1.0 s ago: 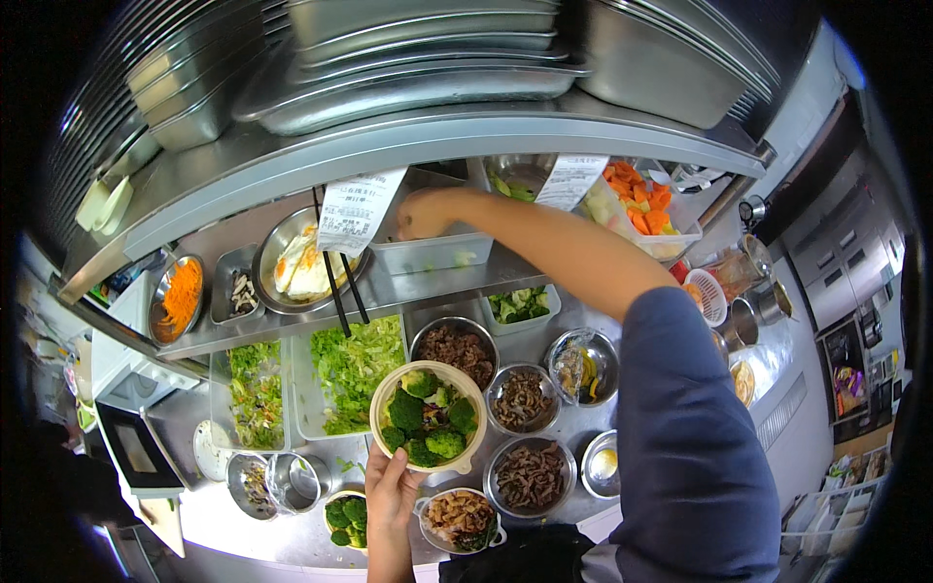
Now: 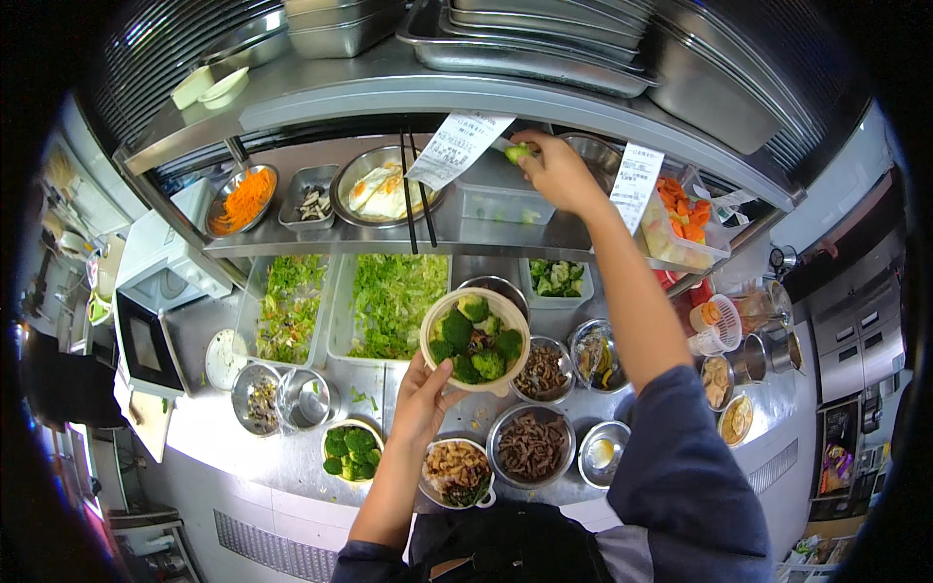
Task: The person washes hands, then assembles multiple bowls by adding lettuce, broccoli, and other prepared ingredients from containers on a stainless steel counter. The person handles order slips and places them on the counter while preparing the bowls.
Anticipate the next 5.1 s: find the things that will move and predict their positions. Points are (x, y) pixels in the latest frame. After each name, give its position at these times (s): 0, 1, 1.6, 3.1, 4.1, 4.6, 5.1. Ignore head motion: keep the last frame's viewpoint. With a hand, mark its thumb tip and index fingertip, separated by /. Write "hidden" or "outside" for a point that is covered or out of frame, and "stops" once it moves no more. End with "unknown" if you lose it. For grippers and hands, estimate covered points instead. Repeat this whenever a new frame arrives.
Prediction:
cream paper bowl of broccoli: (474, 340) (488, 364) (456, 369) (447, 373) (474, 374) (477, 395) (464, 380)
small pale broccoli floret: (518, 153) (515, 345) (481, 348) (473, 352) (501, 353) (497, 357) (493, 360)
dark green broccoli floret: hidden hidden hidden hidden (510, 299) (488, 396) (473, 376)
left hand: (447, 361)/(443, 338) (458, 384)/(458, 361) (428, 393)/(424, 374) (420, 399)/(417, 381) (450, 401)/(441, 374) (450, 416)/(452, 390) (441, 406)/(430, 376)
right hand: (518, 163)/(512, 145) (521, 335)/(520, 317) (434, 164)/(437, 132) (467, 147)/(468, 127) (496, 311)/(502, 286) (492, 410)/(494, 398) (541, 219)/(541, 204)

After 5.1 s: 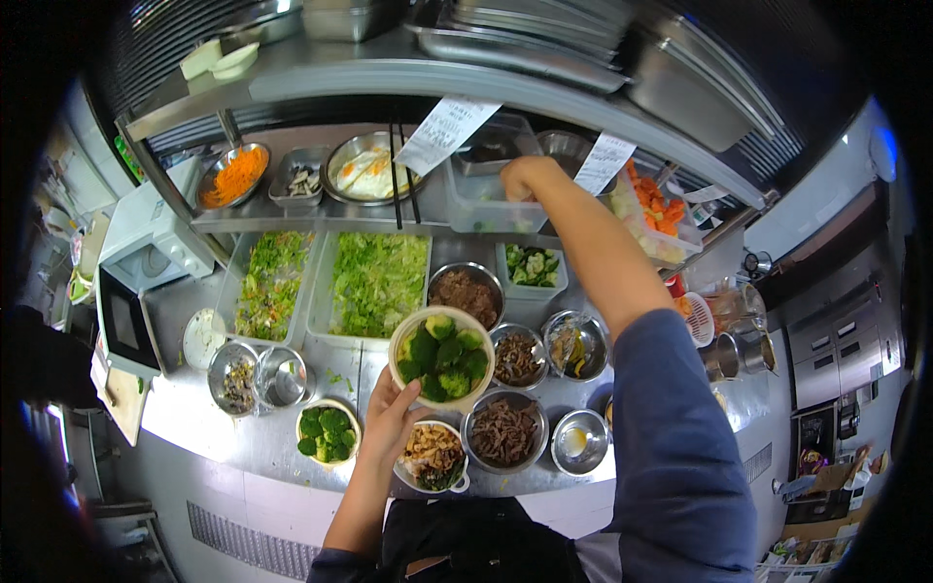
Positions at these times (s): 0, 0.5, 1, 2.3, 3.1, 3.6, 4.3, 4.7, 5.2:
cream paper bowl of broccoli: (440, 359) (451, 337) (458, 355) (430, 392) (459, 370) (468, 363) (473, 352) (466, 380) (432, 415)
small pale broccoli floret: (469, 340) (479, 318) hidden (451, 375) (476, 356) (488, 347) (498, 330) (482, 361) (463, 399)
dark green broccoli floret: (449, 354) (460, 330) (467, 350) (435, 389) (463, 368) (471, 359) (481, 343) (450, 366) (413, 394)
small green broccoli floret: hidden (486, 220) (486, 348) (441, 400) (468, 379) (481, 369) (494, 353) (464, 377) (426, 405)
large broccoli floret with pale stem: hidden hidden hidden hidden hidden (529, 265) (539, 317) (471, 395) (425, 436)
left hand: (417, 383)/(407, 355) (426, 361)/(420, 338) (429, 373)/(430, 353) (403, 416)/(401, 399) (441, 385)/(436, 373) (448, 386)/(437, 369) (456, 380)/(441, 354) (450, 405)/(437, 376) (408, 439)/(408, 415)
right hand: (520, 209)/(520, 195) (495, 220)/(489, 202) (492, 371)/(487, 354) (527, 274)/(533, 272) (527, 248)/(518, 249) (525, 272)/(522, 260) (538, 342)/(540, 292) (480, 413)/(468, 374) (431, 446)/(427, 430)

